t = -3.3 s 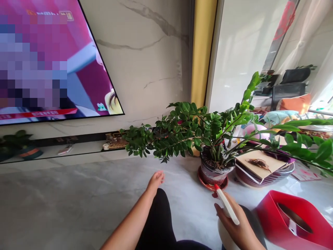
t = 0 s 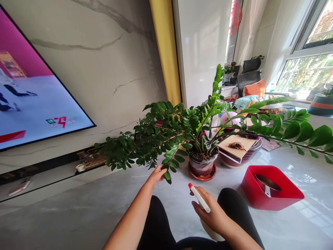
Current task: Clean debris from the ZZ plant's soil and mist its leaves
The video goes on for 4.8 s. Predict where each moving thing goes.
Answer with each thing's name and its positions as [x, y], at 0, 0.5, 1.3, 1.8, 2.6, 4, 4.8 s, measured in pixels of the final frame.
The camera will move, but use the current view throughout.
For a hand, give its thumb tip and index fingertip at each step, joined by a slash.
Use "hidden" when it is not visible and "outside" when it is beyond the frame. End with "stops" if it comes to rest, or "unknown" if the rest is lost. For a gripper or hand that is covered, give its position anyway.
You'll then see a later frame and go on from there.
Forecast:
white spray bottle with red nozzle: [206, 214] [206, 214] [209, 215] [205, 203] [206, 206] [211, 211] [223, 211]
left hand: [169, 170]/[166, 168] [168, 173]/[166, 168] [152, 167]/[153, 162] [143, 162]/[151, 155] [155, 153]/[165, 148] [153, 159]/[163, 153] [154, 159]/[162, 154]
right hand: [195, 203]/[189, 196] [194, 201]/[187, 187] [199, 206]/[195, 188] [197, 205]/[193, 190] [194, 195]/[189, 179] [199, 201]/[194, 196] [208, 179]/[208, 181]

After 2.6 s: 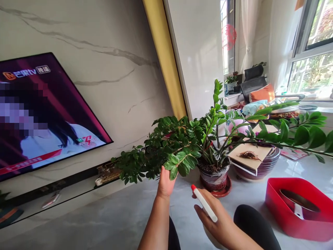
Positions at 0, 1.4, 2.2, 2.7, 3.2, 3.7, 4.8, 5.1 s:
white spray bottle with red nozzle: [209, 219] [218, 226] [234, 229] [232, 222] [225, 226] [231, 222] [233, 208] [240, 218]
left hand: [162, 164]/[171, 160] [161, 170]/[170, 165] [161, 170]/[169, 165] [162, 170]/[170, 166] [163, 171]/[172, 168] stops
right hand: [198, 206]/[192, 190] [204, 214]/[199, 208] [215, 192]/[216, 194] [215, 186]/[216, 189] [207, 197]/[206, 198] [214, 189]/[213, 190] [223, 189]/[219, 182] [227, 186]/[226, 180]

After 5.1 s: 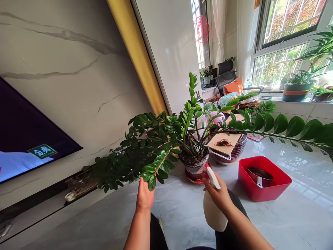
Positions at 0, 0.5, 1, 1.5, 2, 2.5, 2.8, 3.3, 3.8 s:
white spray bottle with red nozzle: [214, 204] [216, 205] [213, 209] [186, 223] [200, 215] [207, 206] [208, 196] [213, 202] [204, 204]
left hand: [140, 176]/[150, 170] [141, 175]/[150, 170] [145, 178]/[152, 172] [141, 181]/[149, 172] [144, 183]/[152, 175] [142, 183]/[150, 176] [141, 183]/[148, 175] [142, 184]/[149, 178] [146, 189]/[152, 186]
right hand: [203, 178]/[202, 172] [203, 180]/[203, 172] [199, 185]/[197, 177] [175, 223]/[170, 217] [182, 186]/[184, 187] [193, 178]/[193, 175] [199, 175]/[199, 167] [203, 176]/[202, 170] [194, 186]/[197, 176]

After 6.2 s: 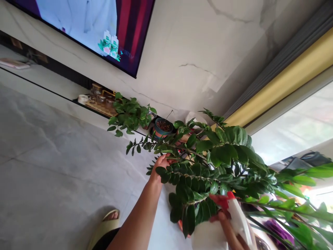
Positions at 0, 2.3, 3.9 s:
white spray bottle with red nozzle: [224, 229] outside outside
left hand: [166, 154]/[171, 152] [187, 209]/[189, 188] unknown
right hand: [220, 204]/[217, 191] outside [247, 206]/[249, 210]

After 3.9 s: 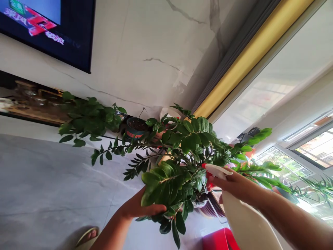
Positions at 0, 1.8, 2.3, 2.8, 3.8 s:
white spray bottle with red nozzle: [243, 215] [224, 221] [229, 223] [232, 224] [243, 218]
right hand: [206, 178]/[209, 181] [206, 218]/[206, 221] unknown

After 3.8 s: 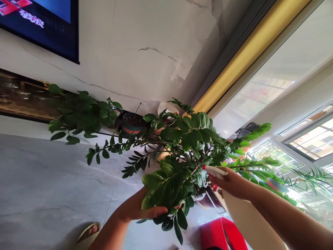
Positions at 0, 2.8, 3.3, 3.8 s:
white spray bottle with red nozzle: [245, 215] [223, 232] [230, 238] outside
left hand: [163, 212]/[169, 192] [164, 204]/[165, 183] unknown
right hand: [209, 177]/[211, 182] [208, 211]/[202, 198] [211, 210]/[205, 201] [221, 228]/[214, 215]

